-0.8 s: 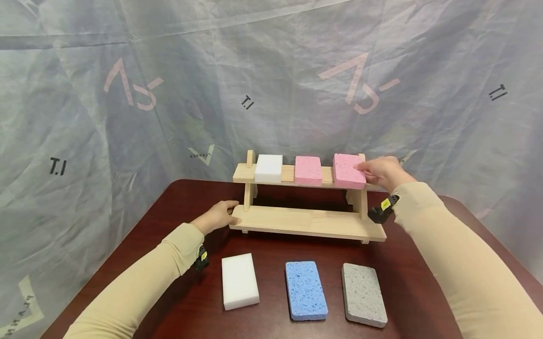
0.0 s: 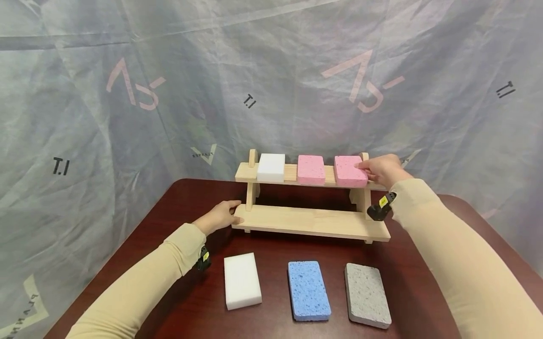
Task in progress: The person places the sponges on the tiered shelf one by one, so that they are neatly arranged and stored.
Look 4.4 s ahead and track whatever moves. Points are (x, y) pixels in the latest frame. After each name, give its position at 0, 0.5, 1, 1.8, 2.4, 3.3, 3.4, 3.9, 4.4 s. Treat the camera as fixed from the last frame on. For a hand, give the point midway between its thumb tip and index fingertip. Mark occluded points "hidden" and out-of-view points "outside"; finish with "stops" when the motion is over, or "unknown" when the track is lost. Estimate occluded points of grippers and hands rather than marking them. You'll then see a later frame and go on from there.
right hand: (368, 165) (370, 167) (369, 168) (376, 164) (376, 162) (381, 164) (383, 165) (390, 169) (390, 182)

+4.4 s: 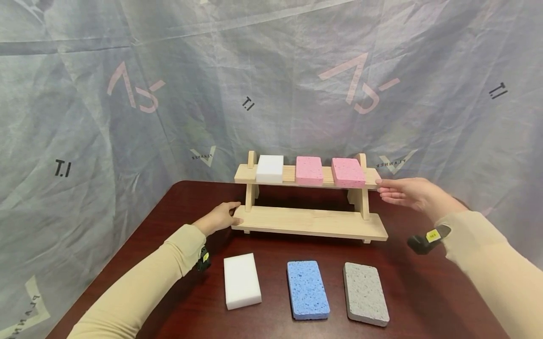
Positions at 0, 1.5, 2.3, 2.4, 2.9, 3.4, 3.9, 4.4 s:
right hand: (387, 182) (385, 222) (380, 245) (382, 248) (382, 265) (379, 271) stops

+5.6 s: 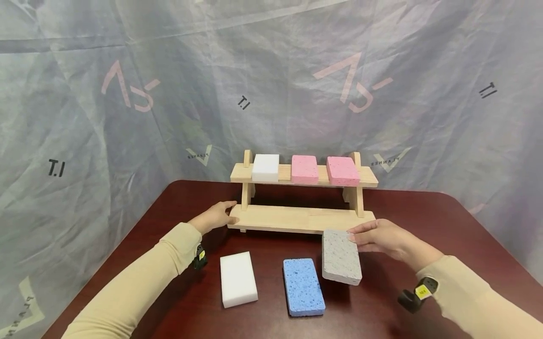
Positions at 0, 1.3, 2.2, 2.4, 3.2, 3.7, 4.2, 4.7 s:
gray sponge: (341, 257) (302, 224) (277, 216) (274, 215) (271, 216) (270, 216) (269, 217) (265, 215)
right hand: (356, 237) (322, 209) (297, 200) (296, 200) (291, 201) (289, 207) (290, 213) (285, 211)

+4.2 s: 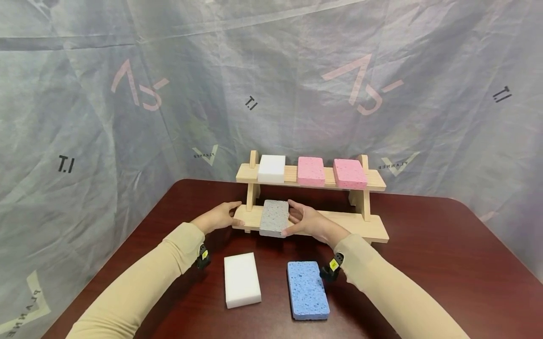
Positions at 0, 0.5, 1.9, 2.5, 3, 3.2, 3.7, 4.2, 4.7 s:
right hand: (296, 215) (290, 213) (291, 207) (304, 212) (311, 229) (317, 236) (330, 261) (326, 276) (326, 278)

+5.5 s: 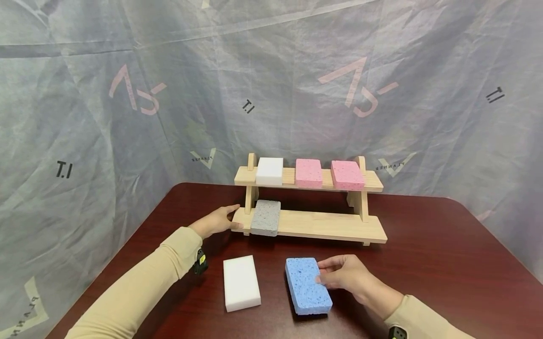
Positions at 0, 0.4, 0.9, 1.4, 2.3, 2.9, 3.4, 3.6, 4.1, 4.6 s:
blue sponge: (308, 285) (310, 272) (314, 251) (315, 233) (312, 222) (308, 221) stops
right hand: (326, 273) (328, 260) (333, 241) (334, 223) (331, 214) (327, 212) stops

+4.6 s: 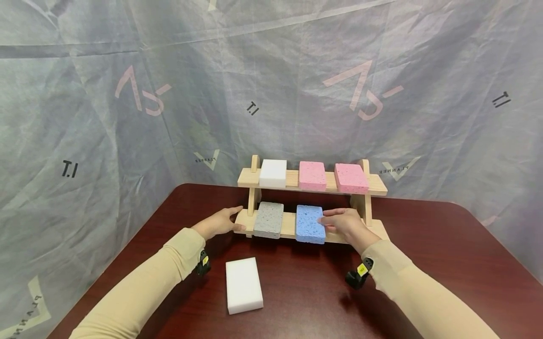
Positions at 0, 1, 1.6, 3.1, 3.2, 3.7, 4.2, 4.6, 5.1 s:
right hand: (329, 217) (337, 211) (338, 210) (312, 225) (306, 228) (283, 244) (269, 256) (265, 267) (263, 273)

